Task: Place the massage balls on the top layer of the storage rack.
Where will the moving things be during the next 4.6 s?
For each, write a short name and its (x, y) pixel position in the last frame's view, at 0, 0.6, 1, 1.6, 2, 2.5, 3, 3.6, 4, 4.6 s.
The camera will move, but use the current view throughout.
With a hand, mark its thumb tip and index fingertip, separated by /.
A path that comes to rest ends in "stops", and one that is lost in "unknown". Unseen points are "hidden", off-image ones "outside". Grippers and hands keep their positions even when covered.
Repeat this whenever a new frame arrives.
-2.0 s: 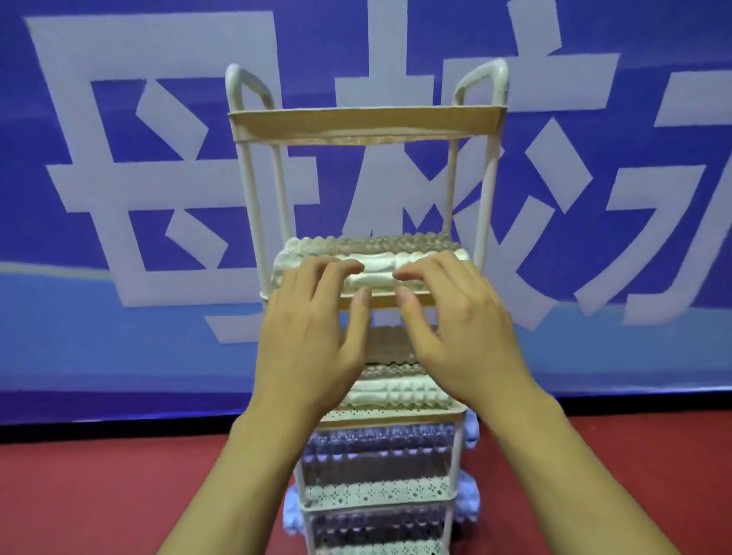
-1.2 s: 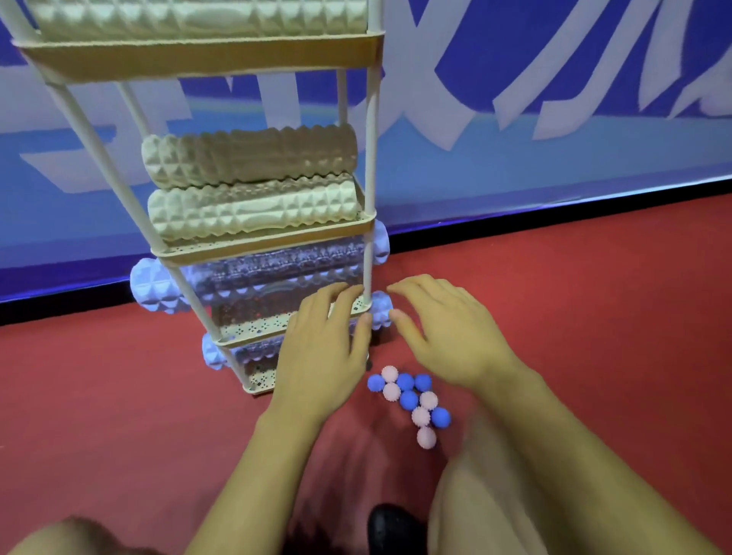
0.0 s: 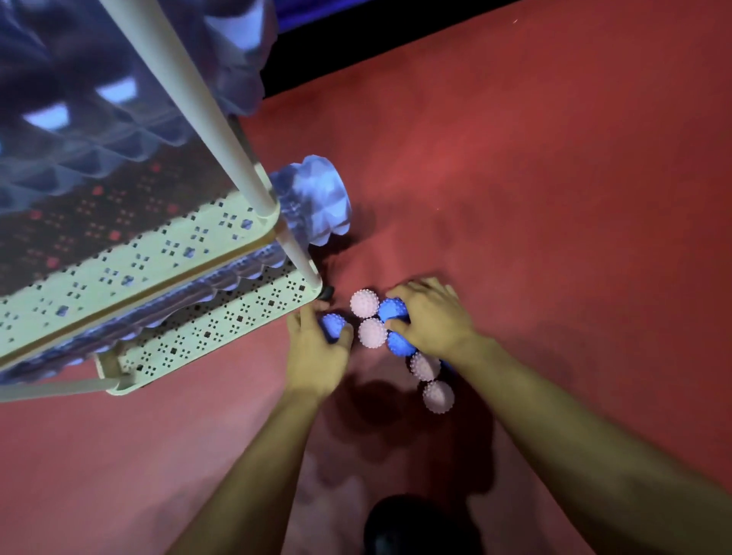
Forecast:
blue spiky massage ball: (333, 326) (343, 345) (349, 358) (282, 370) hidden hidden hidden hidden hidden hidden
pink spiky massage ball: (373, 333) (367, 330) (352, 328) (244, 286) hidden hidden hidden hidden hidden hidden
blue spiky massage ball: (392, 311) (425, 294) (424, 277) (445, 245) hidden hidden hidden hidden hidden hidden
left hand: (346, 333)/(332, 311) (381, 324)/(351, 319) (355, 316)/(356, 336) (171, 275)/(265, 282) unknown
right hand: (389, 320)/(387, 291) (438, 284)/(432, 266) (413, 289)/(428, 262) (467, 218)/(373, 239) unknown

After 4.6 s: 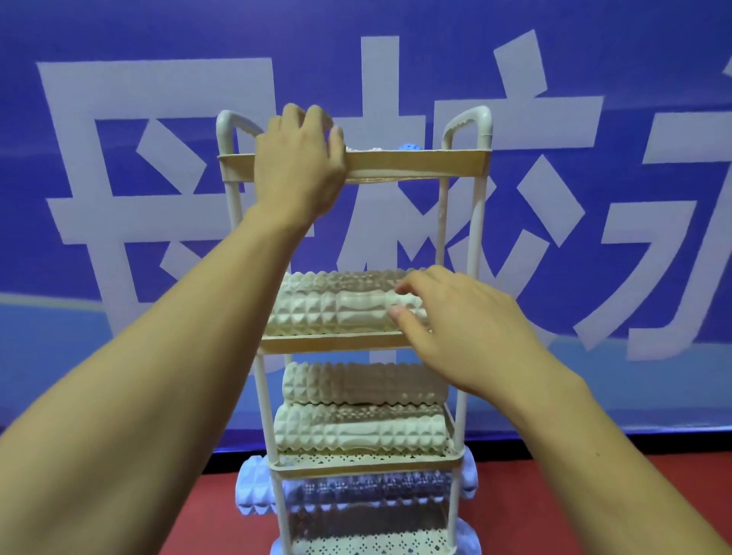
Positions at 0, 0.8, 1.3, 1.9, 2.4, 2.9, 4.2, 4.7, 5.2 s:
pink spiky massage ball: outside outside outside outside outside outside outside (416, 477) (324, 240)
blue spiky massage ball: outside outside outside outside outside outside outside (421, 520) (304, 263)
pink spiky massage ball: outside outside outside outside outside outside outside (496, 490) (407, 226)
blue spiky massage ball: outside outside outside outside outside outside outside (489, 544) (432, 257)
left hand: (330, 129)/(323, 134) (471, 531)/(480, 519) outside outside outside outside outside (420, 461)/(427, 463) (347, 228)/(315, 218)
right hand: (391, 300)/(394, 284) outside outside outside outside outside outside (503, 495)/(479, 478) (395, 214)/(410, 209)

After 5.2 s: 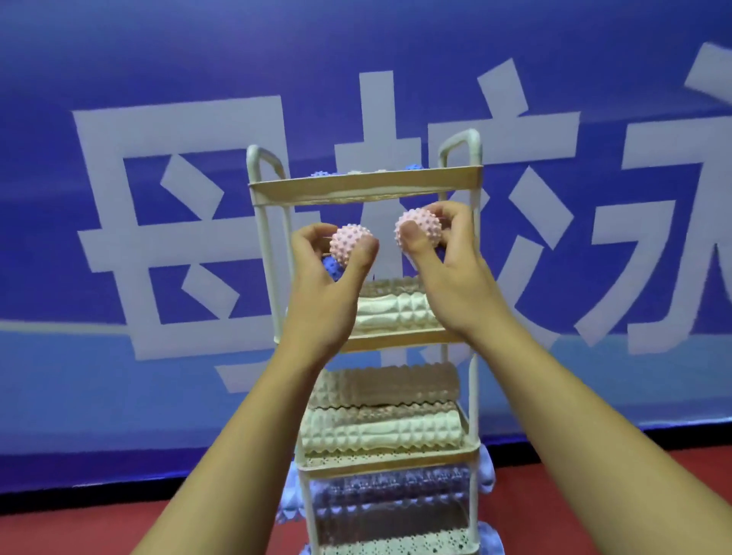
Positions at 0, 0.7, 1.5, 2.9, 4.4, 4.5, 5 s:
pink spiky massage ball: (350, 245) (336, 156) (347, 172) stops
blue spiky massage ball: (334, 266) (316, 202) (301, 146) hidden hidden hidden hidden
pink spiky massage ball: (417, 230) (406, 195) (396, 167) stops
blue spiky massage ball: (440, 252) (433, 196) (427, 154) hidden hidden hidden hidden
left hand: (370, 234)/(340, 228) (346, 153)/(321, 139) (321, 155)/(290, 123) (493, 502)/(501, 483) outside outside outside
right hand: (408, 220)/(419, 216) (367, 152)/(378, 142) (413, 150)/(433, 133) outside outside outside outside

